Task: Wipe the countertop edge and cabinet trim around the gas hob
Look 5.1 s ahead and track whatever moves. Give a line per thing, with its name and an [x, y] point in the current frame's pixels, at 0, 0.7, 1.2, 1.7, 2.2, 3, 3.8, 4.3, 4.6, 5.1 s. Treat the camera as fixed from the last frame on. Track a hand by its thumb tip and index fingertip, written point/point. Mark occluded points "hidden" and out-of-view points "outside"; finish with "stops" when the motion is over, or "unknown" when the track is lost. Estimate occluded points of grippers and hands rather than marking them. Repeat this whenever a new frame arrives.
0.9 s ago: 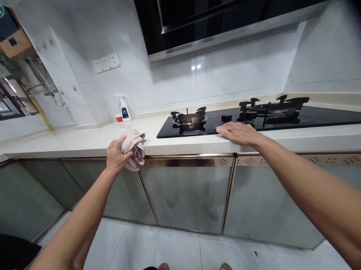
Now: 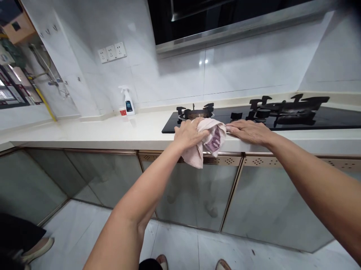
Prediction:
pale pink cleaning cloth: [205, 140] [149, 135] [188, 136] [183, 133] [148, 137] [212, 142] [136, 142] [184, 143] [205, 144] [145, 144]
left hand: [207, 133]/[203, 121] [148, 129]/[144, 121] [195, 129]/[193, 119] [185, 124]/[182, 118] [149, 129]/[144, 124] [218, 145]/[213, 130] [135, 136]/[131, 128] [191, 145]/[186, 131] [209, 149]/[205, 133] [141, 141]/[138, 129]

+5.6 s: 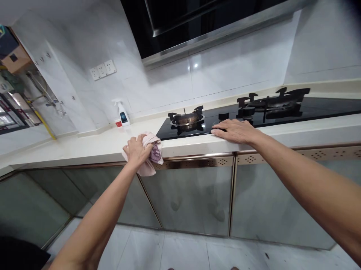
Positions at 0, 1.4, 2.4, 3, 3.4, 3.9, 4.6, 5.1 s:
pale pink cleaning cloth: [148, 153] [199, 138] [199, 141] [186, 145] [240, 138] [178, 148] [218, 136] [182, 144]
left hand: [148, 143]/[145, 135] [206, 132]/[201, 124] [188, 144]/[187, 141] [165, 135]/[166, 139] [165, 137]/[167, 140] [157, 126]/[160, 135] [165, 131]/[163, 136] [162, 129]/[161, 138]
right hand: [212, 131]/[210, 130] [214, 129]/[212, 129] [220, 124]/[213, 121] [173, 140]/[179, 131] [236, 132]/[234, 126] [161, 146]/[164, 137] [215, 122]/[211, 121] [165, 139]/[170, 134]

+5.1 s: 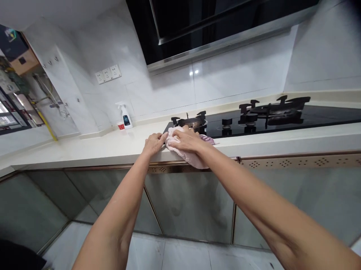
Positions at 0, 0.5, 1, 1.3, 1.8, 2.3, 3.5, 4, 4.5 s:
pale pink cleaning cloth: [186, 149] [242, 141] [245, 145] [186, 147] [235, 143] [284, 140] [211, 147] hidden hidden
right hand: [170, 143]/[175, 138] [233, 132]/[233, 126] [223, 135]/[226, 129] [171, 152]/[172, 140] [226, 149]/[224, 132] [277, 154]/[274, 126] [207, 159]/[201, 137] unknown

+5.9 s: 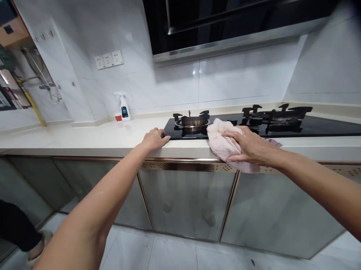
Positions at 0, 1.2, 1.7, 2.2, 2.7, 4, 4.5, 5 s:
pale pink cleaning cloth: [230, 144] [171, 148] [185, 148] [156, 149] hidden [161, 145] [190, 139] [202, 142]
left hand: [168, 137]/[165, 137] [139, 129]/[137, 138] [145, 132]/[141, 138] [140, 130]/[139, 139] [144, 131]/[141, 139] [158, 137]/[153, 128] [190, 134]/[187, 126] [201, 137]/[197, 131]
right hand: [225, 158]/[219, 136] [168, 154]/[160, 141] [176, 154]/[174, 139] [153, 152]/[148, 142] unknown

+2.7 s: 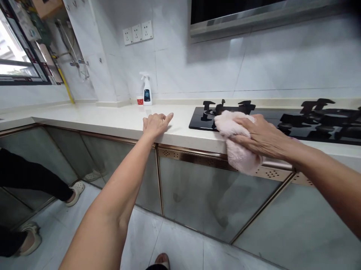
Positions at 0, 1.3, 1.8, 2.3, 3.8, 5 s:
pale pink cleaning cloth: hidden [190, 132] [228, 130] [245, 136] [178, 132] [248, 149]
left hand: [173, 114]/[167, 123] [188, 123]/[182, 112] [231, 123]/[227, 114] [246, 129]/[238, 122] [178, 121]/[173, 118] [249, 148]/[245, 133]

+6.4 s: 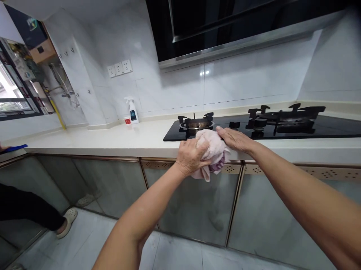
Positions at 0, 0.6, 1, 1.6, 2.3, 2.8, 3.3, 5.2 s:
pale pink cleaning cloth: [210, 152] [148, 152] [188, 154] [201, 154] [153, 153] [202, 155] [214, 154] hidden
left hand: [212, 159]/[206, 145] [145, 150]/[140, 142] [189, 154]/[182, 143] [202, 159]/[196, 145] [150, 148]/[144, 141] [207, 154]/[199, 143] [225, 147]/[214, 135] [200, 132]/[193, 142]
right hand: [215, 128]/[215, 142] [213, 128]/[210, 139] [212, 128]/[210, 137] [215, 127]/[212, 136] [212, 128]/[210, 138] [211, 128]/[211, 139] [216, 127]/[209, 132] unknown

